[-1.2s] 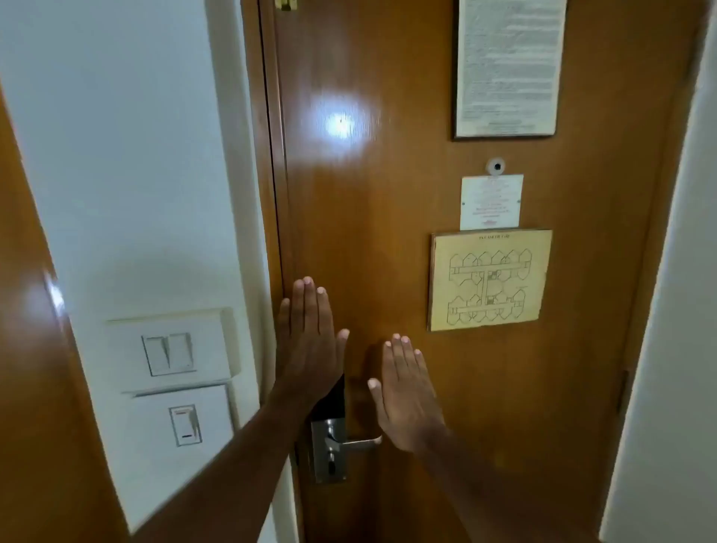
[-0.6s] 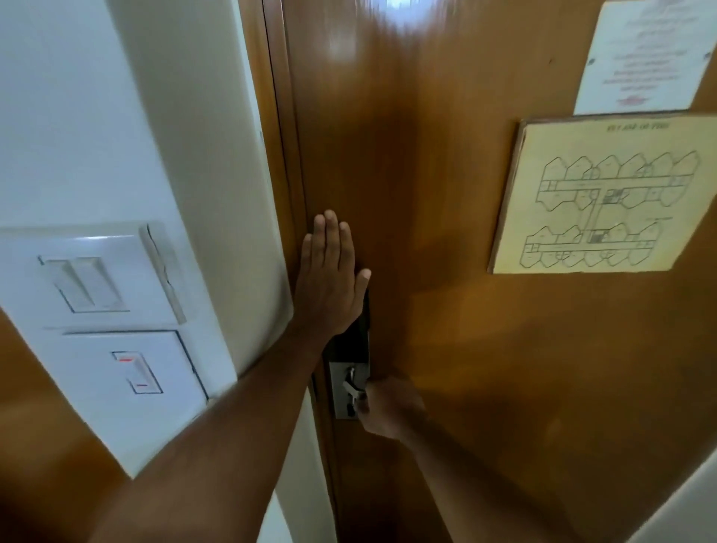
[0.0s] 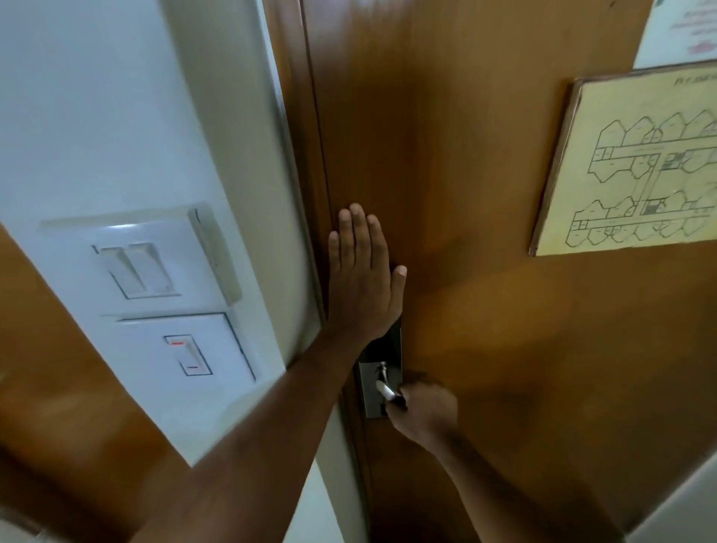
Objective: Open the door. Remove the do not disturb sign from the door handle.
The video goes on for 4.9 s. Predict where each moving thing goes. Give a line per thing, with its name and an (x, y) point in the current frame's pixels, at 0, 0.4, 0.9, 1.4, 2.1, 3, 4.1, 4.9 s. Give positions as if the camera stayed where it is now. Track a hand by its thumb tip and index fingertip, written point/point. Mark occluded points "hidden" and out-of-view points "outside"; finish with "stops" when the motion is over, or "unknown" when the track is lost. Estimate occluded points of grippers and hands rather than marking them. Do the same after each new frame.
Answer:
wooden door: (493, 280) (520, 326) (691, 537) hidden hidden hidden hidden hidden
left hand: (400, 260)/(367, 215) (417, 347)/(392, 277) unknown
right hand: (388, 400)/(404, 414) (409, 468)/(435, 499) outside unknown

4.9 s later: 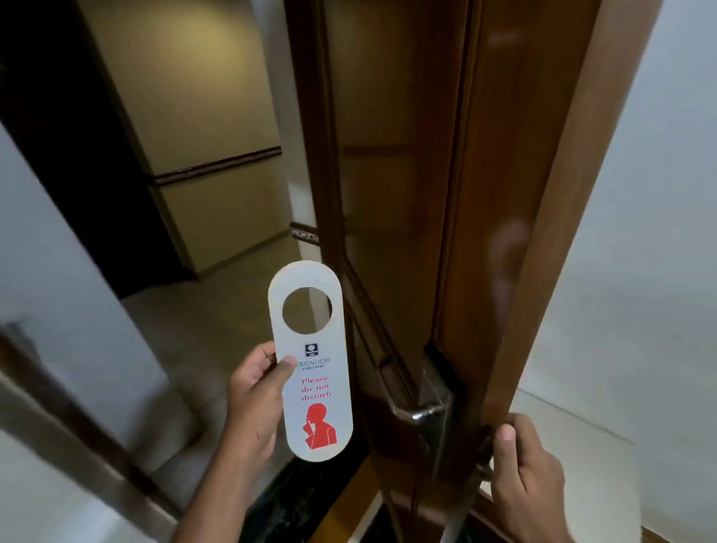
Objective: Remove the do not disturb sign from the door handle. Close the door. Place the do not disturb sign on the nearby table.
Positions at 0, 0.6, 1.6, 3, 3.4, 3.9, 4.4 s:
wooden door: (437, 246) (240, 251) (140, 243) (114, 230) stops
do not disturb sign: (310, 362) (67, 424) outside outside (179, 343) (435, 358) (518, 478)
left hand: (295, 357)/(299, 348) (6, 454)/(1, 426) outside outside (141, 348)/(87, 327) (399, 372)/(371, 331) (496, 466)/(484, 434)
right hand: (501, 430)/(486, 429) (272, 434)/(290, 384) (99, 380)/(143, 387) (128, 349)/(112, 369) (246, 349)/(243, 337) (490, 374)/(484, 356) (575, 493)/(571, 492)

